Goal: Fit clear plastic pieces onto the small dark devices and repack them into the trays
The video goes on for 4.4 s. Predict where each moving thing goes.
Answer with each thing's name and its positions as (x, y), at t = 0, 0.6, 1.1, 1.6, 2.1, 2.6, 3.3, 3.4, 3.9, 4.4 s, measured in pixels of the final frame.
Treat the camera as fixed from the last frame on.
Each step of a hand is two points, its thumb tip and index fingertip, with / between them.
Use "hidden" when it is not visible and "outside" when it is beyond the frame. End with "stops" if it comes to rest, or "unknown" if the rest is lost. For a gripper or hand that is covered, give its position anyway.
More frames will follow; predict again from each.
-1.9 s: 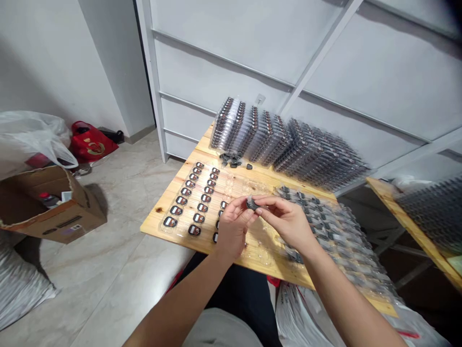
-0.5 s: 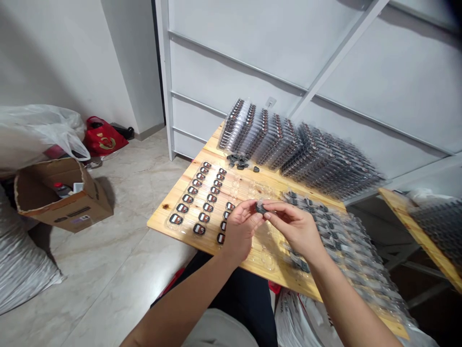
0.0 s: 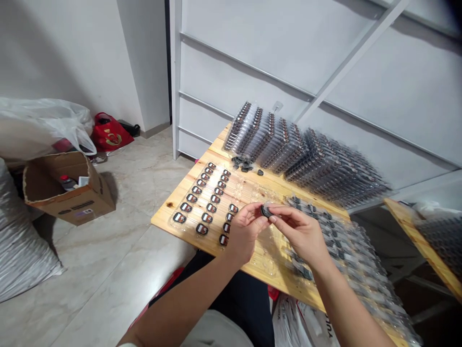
small dark device: (266, 211) (264, 211) (267, 211) (268, 212) (265, 212) (288, 231) (360, 267) (359, 267) (352, 259) hidden
left hand: (269, 218)/(264, 206) (267, 216)/(262, 205) (268, 214)/(265, 204) (268, 215)/(264, 205) (267, 216)/(263, 206) (294, 239)/(283, 225) (371, 304)/(382, 300) (370, 305)/(380, 297) (373, 306)/(368, 283) (373, 322)/(358, 294)
right hand: (272, 219)/(269, 213) (271, 220)/(267, 213) (275, 219)/(269, 212) (276, 220)/(270, 212) (274, 221)/(269, 214) (293, 239)/(293, 237) (367, 273)/(362, 270) (363, 272)/(358, 270) (363, 275)/(354, 270) (358, 263)/(354, 255)

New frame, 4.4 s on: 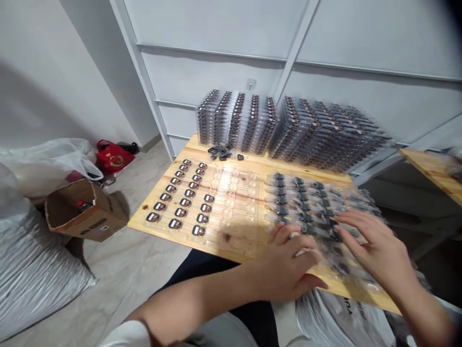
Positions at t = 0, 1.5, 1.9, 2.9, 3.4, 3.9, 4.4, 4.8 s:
small dark device: (209, 199) (207, 198) (207, 198) (190, 191) (191, 192) (193, 194) (195, 184) (199, 193)
dark-tinted plastic piece with clear tab: (240, 157) (240, 157) (240, 157) (240, 157) (242, 159) (242, 164) (221, 159) (202, 191)
left hand: (330, 289)/(320, 262) (178, 234)/(184, 227) (177, 234)/(184, 228) (181, 190)/(186, 186) (182, 188)/(187, 186) (185, 190)/(189, 188) (185, 182)/(190, 179) (187, 191)/(193, 186)
right hand: (331, 230)/(328, 221) (210, 199)/(205, 193) (209, 200)/(205, 193) (220, 169)/(216, 164) (241, 160)/(241, 158) (244, 165)/(241, 163) (214, 160)/(217, 154) (199, 195)/(195, 187)

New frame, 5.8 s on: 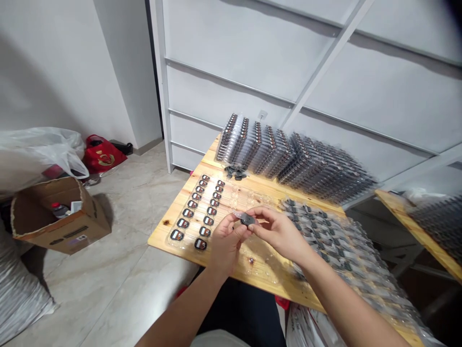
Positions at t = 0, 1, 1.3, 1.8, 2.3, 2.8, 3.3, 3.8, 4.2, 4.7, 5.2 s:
small dark device: (246, 221) (245, 222) (245, 222) (245, 222) (245, 222) (246, 222) (250, 214) stops
dark-tinted plastic piece with clear tab: (246, 219) (245, 220) (245, 221) (246, 221) (245, 221) (246, 221) (250, 213) stops
left hand: (248, 224)/(244, 214) (246, 226)/(244, 217) (246, 226)/(244, 218) (245, 226)/(243, 218) (244, 227)/(243, 220) (245, 227)/(244, 218) (251, 218)/(246, 210) stops
right hand: (250, 226)/(245, 217) (248, 229)/(245, 219) (249, 229)/(245, 218) (248, 228)/(245, 218) (247, 229)/(245, 218) (248, 229)/(245, 218) (253, 222)/(250, 210) stops

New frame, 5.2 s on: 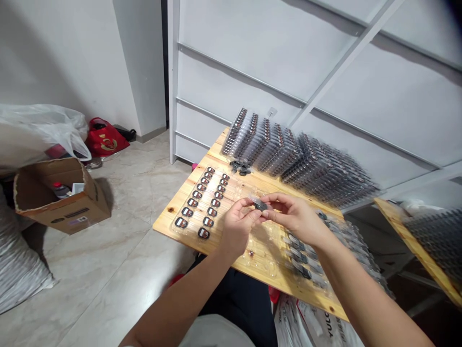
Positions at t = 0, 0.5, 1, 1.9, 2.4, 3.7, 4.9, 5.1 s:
small dark device: (261, 205) (261, 207) (261, 208) (261, 208) (262, 208) (357, 277) hidden hidden
dark-tinted plastic piece with clear tab: (261, 204) (261, 206) (261, 207) (261, 207) (262, 207) (358, 276) hidden hidden
left hand: (264, 209)/(256, 202) (262, 210)/(256, 203) (263, 211)/(257, 204) (263, 211)/(256, 205) (264, 213)/(257, 206) (375, 322)/(383, 313) (324, 328)/(320, 318) (271, 298)/(280, 291)
right hand: (263, 213)/(260, 203) (263, 215)/(260, 205) (263, 216)/(260, 206) (263, 216)/(260, 206) (263, 216)/(260, 207) (362, 283)/(354, 273) (278, 237)/(275, 232) (240, 223)/(237, 215)

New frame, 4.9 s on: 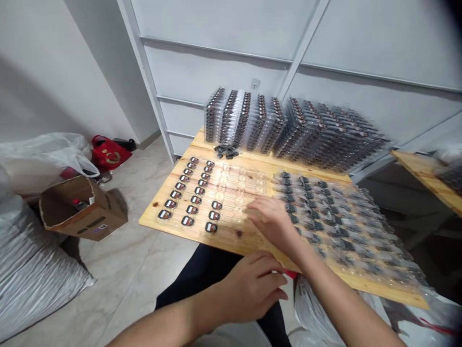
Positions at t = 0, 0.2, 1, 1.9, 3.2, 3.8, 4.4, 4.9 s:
small dark device: (217, 205) (217, 205) (216, 204) (204, 197) (204, 186) (215, 197) stops
dark-tinted plastic piece with clear tab: hidden hidden hidden hidden (218, 152) (214, 194) stops
left hand: (291, 296)/(291, 287) (235, 273)/(243, 265) (198, 243)/(205, 237) (198, 196)/(200, 191) (196, 185)/(199, 183) (209, 196)/(212, 192) stops
right hand: (253, 213)/(250, 209) (221, 207)/(217, 200) (219, 207)/(213, 200) (209, 193)/(199, 182) (220, 158)/(221, 155) (218, 198)/(213, 193) stops

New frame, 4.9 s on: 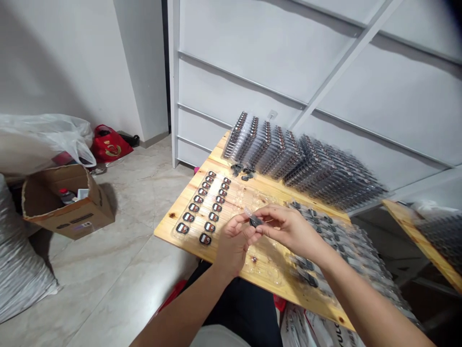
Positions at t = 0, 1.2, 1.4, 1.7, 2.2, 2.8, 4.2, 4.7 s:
left hand: (256, 225)/(251, 217) (255, 230)/(249, 220) (255, 230)/(249, 220) (256, 231)/(250, 222) (257, 231)/(252, 223) (258, 231)/(251, 223) (265, 228)/(255, 219) (264, 229)/(256, 220)
right hand: (258, 226)/(253, 218) (259, 229)/(255, 221) (259, 230)/(254, 222) (259, 231)/(254, 223) (260, 232)/(255, 224) (260, 233)/(256, 224) (267, 227)/(260, 219) (268, 228)/(260, 220)

